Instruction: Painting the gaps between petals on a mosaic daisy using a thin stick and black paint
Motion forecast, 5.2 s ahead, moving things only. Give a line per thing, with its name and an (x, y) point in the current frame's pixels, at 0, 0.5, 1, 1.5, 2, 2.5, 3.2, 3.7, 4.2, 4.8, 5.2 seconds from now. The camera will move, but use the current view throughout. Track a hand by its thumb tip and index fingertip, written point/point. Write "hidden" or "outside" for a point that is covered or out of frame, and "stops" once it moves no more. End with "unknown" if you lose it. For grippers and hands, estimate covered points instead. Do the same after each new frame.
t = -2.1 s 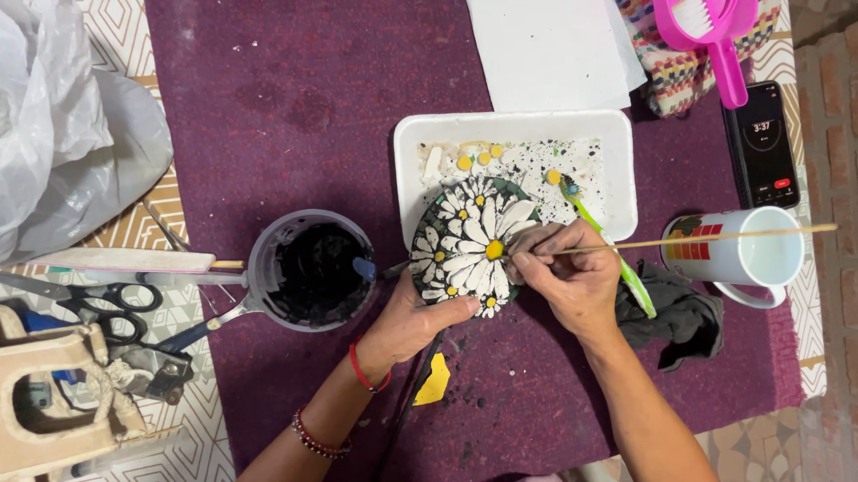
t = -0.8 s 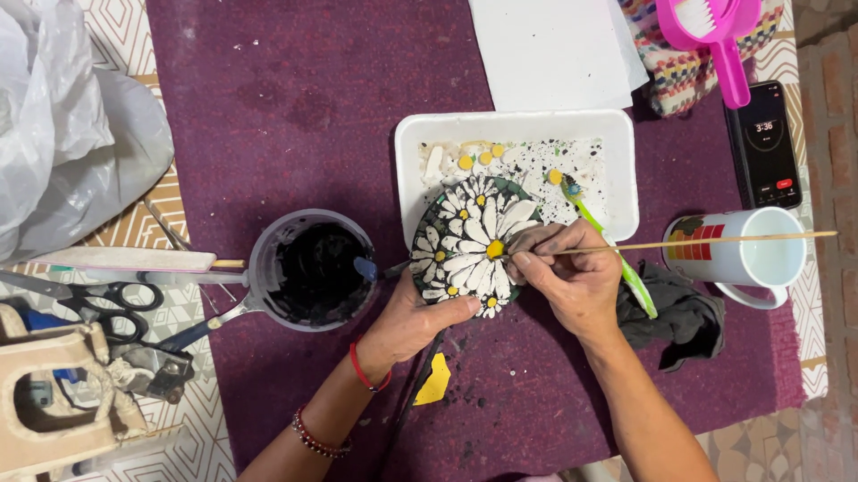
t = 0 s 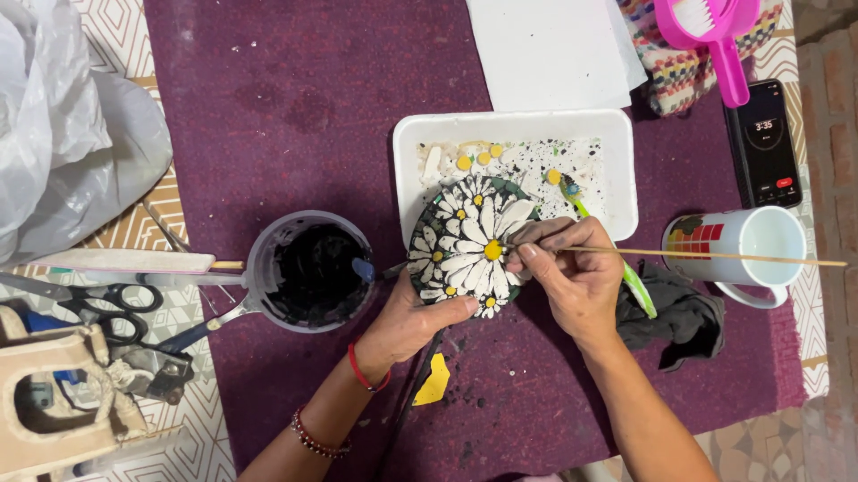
thin wooden stick: (676, 253) (656, 285) (662, 251) (661, 245) (656, 280) (647, 259) (658, 261) (651, 258) (616, 342) (575, 350) (576, 344)
left hand: (486, 303)/(477, 247) (484, 304)/(471, 250) (486, 302)/(479, 251) (486, 303)/(479, 252) (487, 304)/(480, 255) (486, 302)/(477, 248) (488, 305)/(486, 252) (489, 304)/(477, 250) (486, 303)/(486, 267) (485, 304)/(488, 278) (480, 303)/(482, 276)
right hand: (525, 246)/(550, 247) (531, 257)/(551, 261) (529, 243)/(557, 245) (528, 242)/(556, 244) (541, 239)/(566, 248) (537, 231)/(566, 242) (534, 238)/(566, 247) (531, 236)/(564, 247) (482, 273)/(509, 286) (466, 279)/(492, 292) (470, 272)/(494, 289)

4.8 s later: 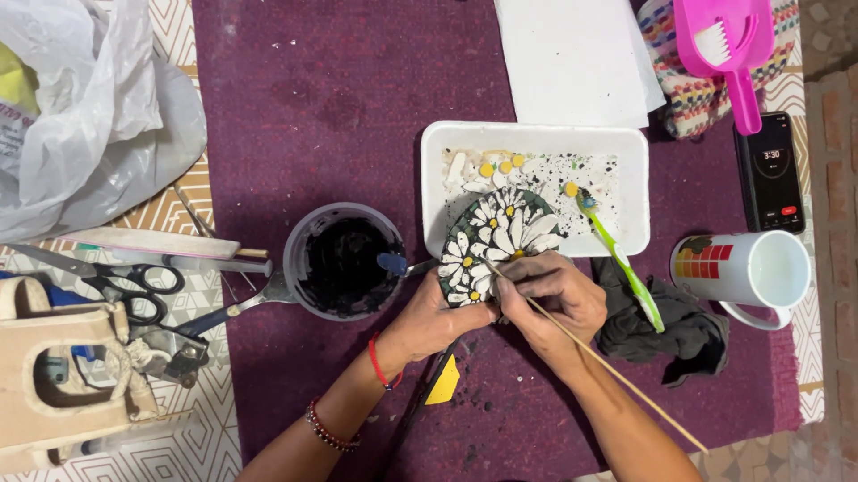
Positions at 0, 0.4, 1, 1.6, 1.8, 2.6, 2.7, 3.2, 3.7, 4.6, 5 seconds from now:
thin wooden stick: (594, 353) (595, 349) (593, 344) (590, 344) (592, 345) (609, 324) (611, 332) (624, 335) (588, 360) (576, 370) (592, 357)
right hand: (490, 280)/(515, 294) (494, 273)/(516, 291) (491, 271)/(513, 287) (489, 271)/(510, 286) (487, 272)/(511, 289) (501, 258)/(524, 272) (499, 264)/(525, 276) (499, 264)/(526, 276) (493, 259)/(512, 276) (485, 274)/(503, 291) (496, 264)/(515, 284)

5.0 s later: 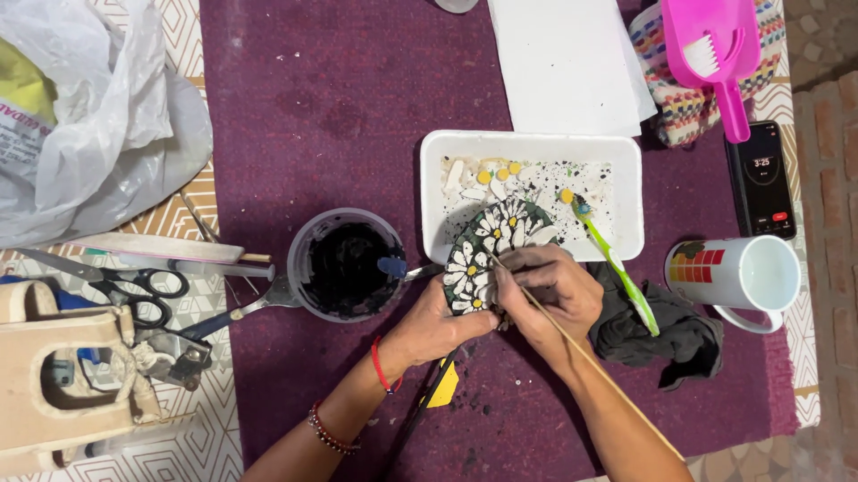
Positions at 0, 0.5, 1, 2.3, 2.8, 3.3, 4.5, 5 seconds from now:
thin wooden stick: (586, 356) (585, 355) (584, 346) (566, 378) (563, 371) (561, 372) (567, 378) (570, 377)
right hand: (493, 267)/(511, 286) (487, 273)/(506, 288) (479, 276)/(500, 289) (474, 289)/(495, 310) (478, 282)/(498, 305) (480, 281)/(500, 308) (475, 293)/(496, 317) (477, 290)/(497, 311)

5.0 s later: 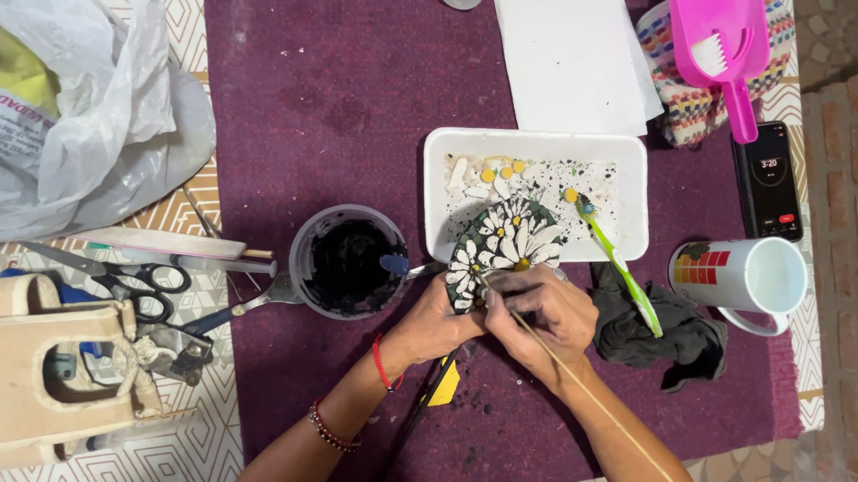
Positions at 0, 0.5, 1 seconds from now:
right hand: (480, 289)/(501, 310) (483, 286)/(503, 309) (481, 278)/(497, 292)

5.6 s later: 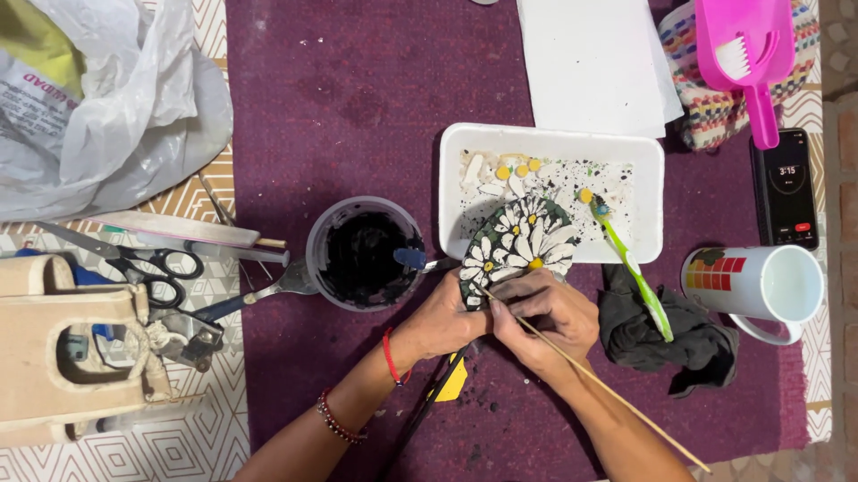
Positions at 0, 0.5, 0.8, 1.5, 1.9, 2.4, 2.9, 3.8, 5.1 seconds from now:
thin wooden stick: (591, 376) (601, 371) (601, 371) (554, 384) (543, 388) (545, 385) (552, 386) (548, 387) (556, 388)
left hand: (516, 307)/(521, 287) (518, 306)/(521, 287) (518, 309)/(522, 287) (506, 305)/(517, 287) (502, 308)/(516, 288) (494, 306)/(503, 300) (496, 306)/(511, 297) (498, 309)/(511, 290) (512, 305)/(520, 288)
right hand: (482, 302)/(506, 316) (490, 308)/(508, 310) (486, 300)/(511, 311) (495, 300)/(507, 320) (497, 302)/(511, 329) (492, 307)/(521, 334) (495, 303)/(523, 334) (495, 302)/(510, 327) (486, 307)/(502, 327)

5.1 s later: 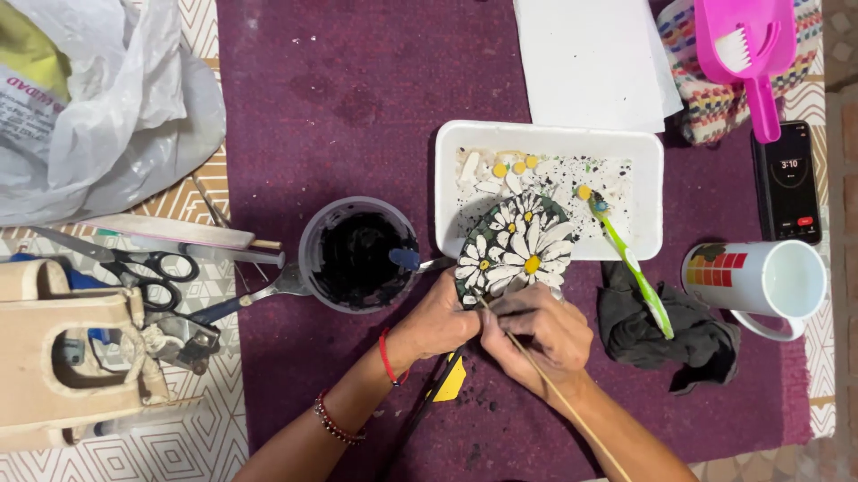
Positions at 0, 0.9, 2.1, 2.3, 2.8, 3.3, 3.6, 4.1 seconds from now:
thin wooden stick: (554, 387) (617, 344) (610, 337) (616, 336) (617, 326) (586, 343) (558, 331) (573, 344)
right hand: (482, 306)/(499, 326) (480, 302)/(508, 312) (484, 299)/(510, 309) (485, 298)/(510, 307) (483, 299)/(510, 307) (525, 271)/(530, 253) (512, 286)/(519, 281) (528, 280)/(528, 284)

